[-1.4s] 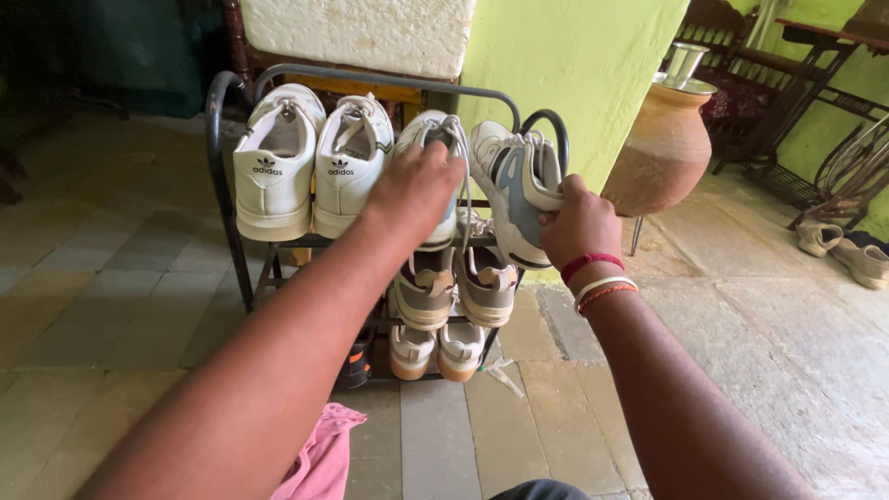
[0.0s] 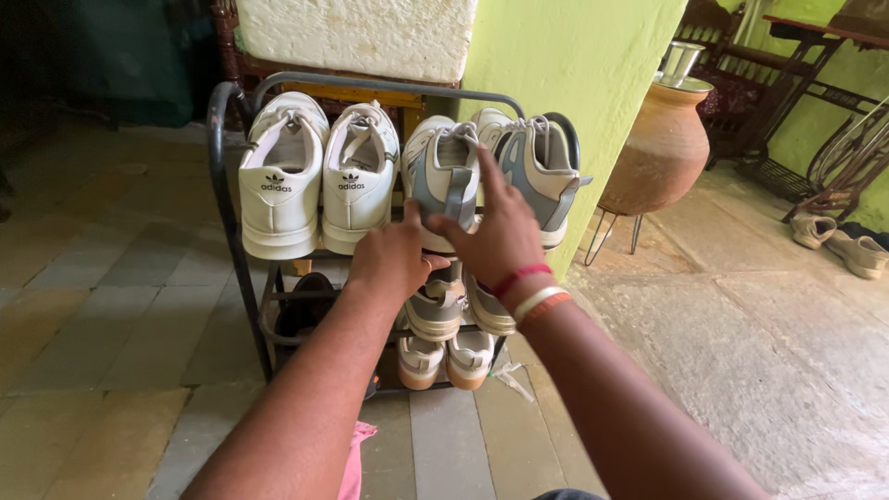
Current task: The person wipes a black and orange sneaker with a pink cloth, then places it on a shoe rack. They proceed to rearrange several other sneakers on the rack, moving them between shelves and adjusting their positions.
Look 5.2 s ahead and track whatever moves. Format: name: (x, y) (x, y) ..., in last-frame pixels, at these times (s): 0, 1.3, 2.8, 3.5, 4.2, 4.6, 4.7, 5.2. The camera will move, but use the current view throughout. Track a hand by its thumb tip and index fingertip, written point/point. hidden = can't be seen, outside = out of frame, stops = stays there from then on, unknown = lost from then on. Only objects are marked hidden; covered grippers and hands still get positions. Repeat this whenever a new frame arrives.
blue and white sneaker: (535, 174) (515, 180) stops
black and orange sneaker: (371, 378) (371, 378) (345, 324) (349, 359) (399, 427) (360, 329) (357, 318) (355, 295)
black and orange sneaker: (306, 306) (306, 306) (292, 318) (296, 333) (296, 349) (290, 339) stops
left hand: (447, 266)/(406, 204) (432, 251)/(407, 202) (314, 383)/(308, 344) (294, 378)/(296, 373) (299, 380)/(283, 329) (300, 397)/(283, 333) (299, 400)/(282, 332) (295, 407)/(282, 332)
right hand: (442, 223)/(485, 153) (516, 211)/(548, 149) (349, 395)/(361, 345) (361, 389)/(371, 373) (442, 458)/(454, 420) (384, 361)/(401, 341) (376, 343)/(394, 327) (374, 301)/(390, 285)

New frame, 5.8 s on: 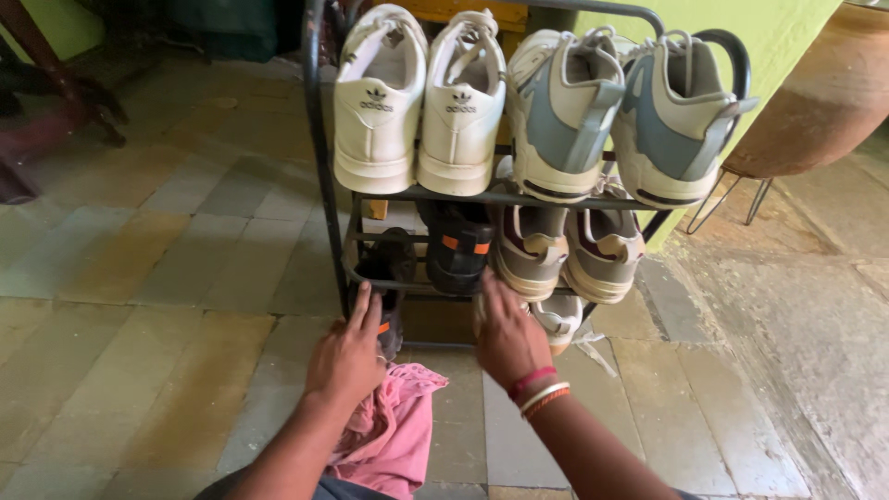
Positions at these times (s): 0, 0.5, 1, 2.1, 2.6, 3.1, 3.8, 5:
black and orange sneaker: (457, 246) (457, 246) (457, 246) (457, 246) (457, 246) (447, 248) (464, 266) (464, 266)
black and orange sneaker: (385, 285) (381, 296) (367, 379) (392, 243) (383, 243) (380, 238) (384, 257) (384, 257)
black metal shoe rack: (497, 201) (497, 201) (497, 201) (497, 201) (497, 201) (497, 201) (501, 207) (512, 230)
left hand: (372, 353)/(372, 292) (379, 347)/(380, 330) (370, 344)/(352, 342) (399, 235)/(403, 230) (366, 247)/(318, 204) (392, 280)/(333, 219) (341, 281)/(339, 265) (408, 306)/(381, 258)
right hand: (485, 320)/(489, 270) (497, 385)/(493, 345) (499, 388)/(499, 354) (494, 394)/(494, 369) (491, 337)/(487, 310) (465, 283)/(466, 225) (612, 283)/(612, 274) (574, 342)/(569, 314)

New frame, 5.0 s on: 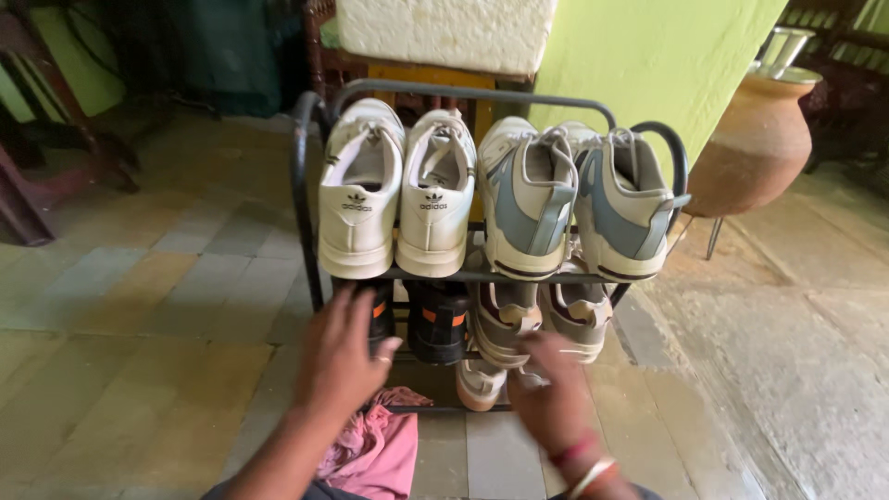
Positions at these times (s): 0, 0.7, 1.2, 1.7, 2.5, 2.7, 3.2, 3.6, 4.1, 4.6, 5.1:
black and orange sneaker: (438, 322) (424, 318) (424, 315) (415, 313) stops
black and orange sneaker: (371, 312) (370, 312) (373, 305) (369, 303) (360, 295) (357, 302) (360, 301) (362, 301) (336, 308) stops
left hand: (385, 338)/(363, 298) (372, 314)/(374, 288) (372, 314)/(372, 282) (368, 311)/(369, 287) (370, 316)/(364, 283) (374, 318)/(362, 292) (366, 304)/(366, 288) (360, 312)/(365, 297) (368, 313)/(366, 289) (388, 221)/(320, 168) (377, 220)/(320, 180)
right hand: (527, 369)/(520, 344) (436, 344)/(439, 290) (436, 332)/(441, 286) (426, 310)/(434, 286) (424, 319)/(433, 293) (427, 308)/(434, 296) (431, 322)/(430, 295) (432, 323)/(430, 293) (431, 324)/(431, 293) stops

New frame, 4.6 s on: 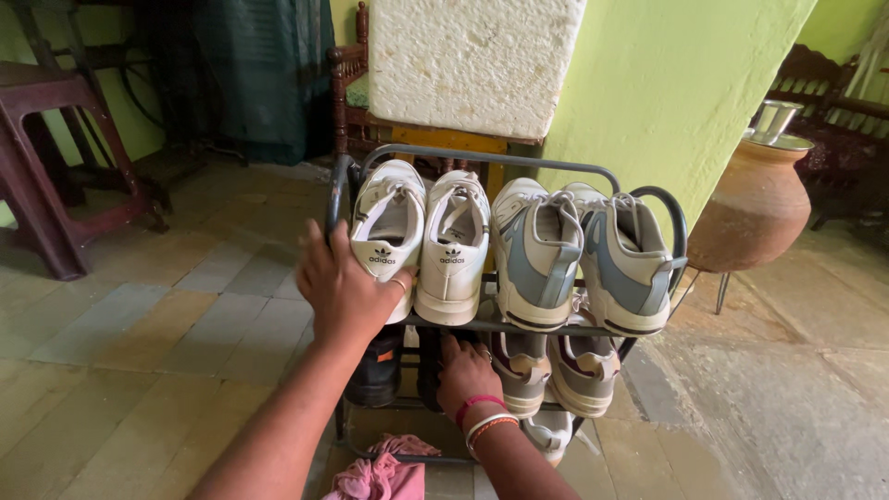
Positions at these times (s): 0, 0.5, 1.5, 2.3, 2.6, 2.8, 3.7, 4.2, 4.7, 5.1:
white Adidas sneaker: (453, 247) (453, 247) (455, 245) (458, 248) (459, 248) (459, 250) (467, 232) (490, 266) (513, 499) outside
left hand: (409, 273)/(347, 223) (398, 272)/(346, 234) (399, 276)/(345, 239) (398, 275)/(343, 239) (399, 278)/(340, 236) (400, 280)/(342, 242) (400, 280)/(342, 244) (400, 280)/(342, 245) (408, 292)/(343, 246) (348, 411)/(307, 396)
right hand: (443, 376)/(446, 344) (440, 377)/(444, 341) (446, 290)/(474, 253) (456, 313)/(485, 243) (445, 303)/(482, 248) (444, 279)/(476, 250) (467, 249)/(500, 232) (531, 301)/(573, 283) outside outside/(498, 499)

